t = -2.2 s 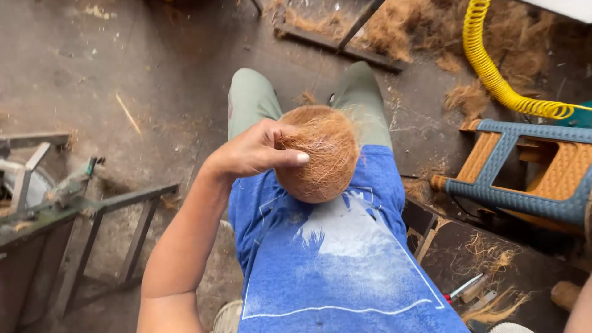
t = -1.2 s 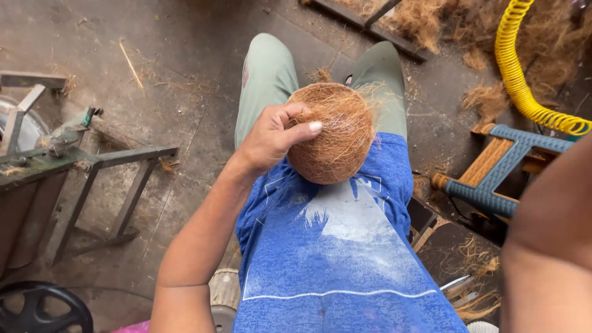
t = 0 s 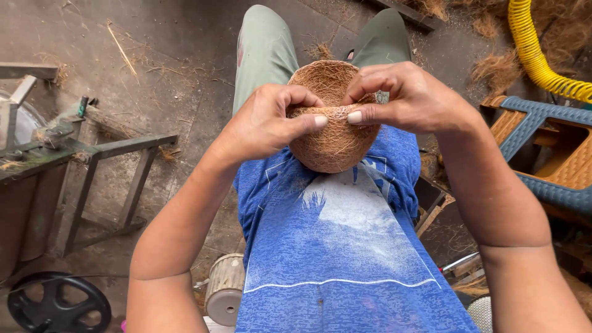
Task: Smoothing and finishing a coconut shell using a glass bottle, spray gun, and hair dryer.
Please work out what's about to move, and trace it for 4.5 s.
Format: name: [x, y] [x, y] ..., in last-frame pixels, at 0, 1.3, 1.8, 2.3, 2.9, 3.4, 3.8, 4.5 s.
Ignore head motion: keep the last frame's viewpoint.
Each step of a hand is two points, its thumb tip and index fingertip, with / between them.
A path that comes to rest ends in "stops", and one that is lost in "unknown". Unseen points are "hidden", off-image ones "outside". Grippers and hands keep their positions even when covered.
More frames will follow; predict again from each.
brown coconut fiber shell: [333, 117] outside outside outside outside outside [340, 40] [323, 55]
left hand: [325, 120]/[326, 117] [228, 36]/[244, 44] [215, 39]/[235, 38] [239, 48]/[255, 40] [267, 54]/[275, 50] [268, 52]/[257, 57] [300, 66]/[283, 54] [306, 72]/[308, 60]

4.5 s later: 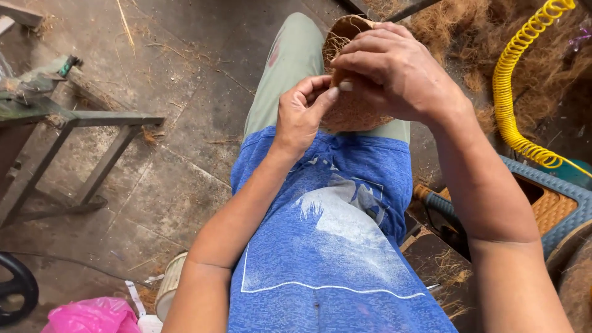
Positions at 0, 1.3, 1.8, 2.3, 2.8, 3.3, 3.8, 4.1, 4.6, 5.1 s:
brown coconut fiber shell: [359, 79] [364, 83] [370, 80] [371, 82] [373, 82] [373, 88] [363, 82] [354, 89] [360, 92] [368, 74]
left hand: [337, 90]/[339, 79] [339, 90]/[339, 95] [342, 87]/[333, 64] [336, 85]/[326, 65] [337, 85]/[327, 63] [333, 85]/[325, 65] [314, 76]/[306, 59] [304, 76]/[306, 54] [313, 78]/[304, 48] [348, 121]/[350, 103]
right hand: [342, 83]/[335, 65] [346, 97]/[338, 74] [345, 84]/[333, 62] [343, 88]/[327, 62] [364, 44]/[347, 33] [342, 74]/[342, 65] [368, 60]/[353, 40] [348, 53]/[332, 47] [322, 76]/[330, 71] [367, 106]/[366, 95]

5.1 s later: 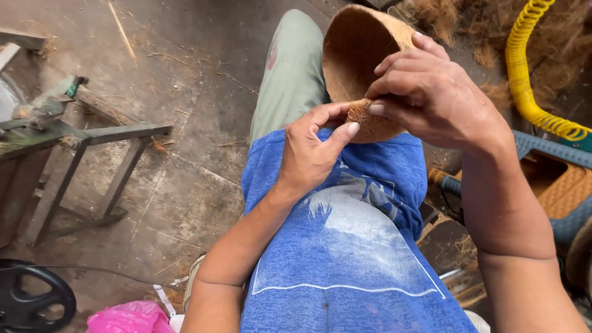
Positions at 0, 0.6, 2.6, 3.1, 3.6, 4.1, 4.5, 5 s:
brown coconut fiber shell: [370, 74] [375, 78] [363, 38] [332, 19] [335, 17] [349, 53] [383, 61] [391, 123]
left hand: [354, 124]/[354, 105] [354, 118]/[355, 110] [306, 58]/[309, 56] [314, 73]/[313, 60] [307, 70]/[307, 44] [343, 115]/[339, 96] [380, 176]/[388, 164] [375, 125]/[366, 100]
right hand: [371, 107]/[370, 96] [355, 112]/[372, 104] [448, 0]/[445, 23] outside outside [381, 98]/[372, 107] [424, 82]/[408, 82] [410, 146]/[400, 116]

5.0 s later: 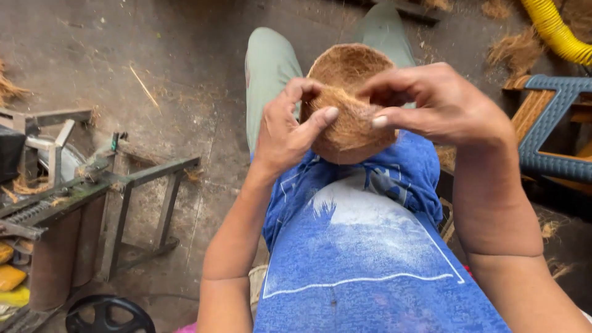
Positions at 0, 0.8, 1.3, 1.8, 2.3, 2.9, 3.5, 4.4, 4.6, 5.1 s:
brown coconut fiber shell: [352, 104] [346, 107] [343, 106] [339, 106] [346, 108] [347, 109] [351, 105] stops
left hand: [333, 110]/[323, 88] [347, 101]/[346, 106] [348, 101]/[347, 98] [342, 124]/[334, 100] [339, 111]/[336, 92] [338, 101]/[326, 72] [323, 97]/[322, 84] [333, 93]/[335, 99] [328, 91]/[330, 98] [325, 87]/[327, 96]
right hand: [375, 122]/[362, 95] [378, 115]/[371, 99] [351, 111]/[357, 106] [358, 107]/[362, 103] [388, 64]/[366, 70] [363, 96]/[346, 68] [351, 77]/[345, 78] [343, 87]/[360, 83] [335, 64]/[349, 74] [327, 88]/[351, 86]

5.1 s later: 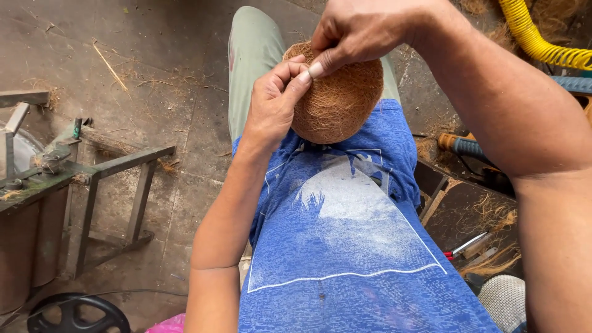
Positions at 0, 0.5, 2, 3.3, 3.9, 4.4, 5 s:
brown coconut fiber shell: [333, 93] [327, 88] [335, 32] [281, 79] [333, 78] outside hidden
left hand: [308, 74]/[310, 83] [293, 70]/[297, 75] [341, 95]/[277, 16] [264, 17]/[282, 34] [269, 45]/[313, 48] [194, 15]/outside unknown
right hand: [310, 75]/[335, 73] [367, 71]/[363, 67] [389, 25]/[382, 29] [388, 46]/[344, 31] [369, 5]/outside outside unknown

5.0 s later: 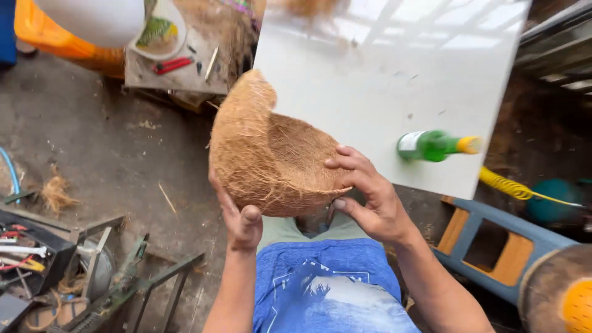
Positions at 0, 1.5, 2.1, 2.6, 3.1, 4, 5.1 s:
brown coconut fiber shell: [275, 153] outside outside outside outside outside outside
left hand: [266, 213]/[220, 160] [495, 1]/outside outside outside outside outside outside
right hand: [333, 202]/[334, 187] outside outside unknown

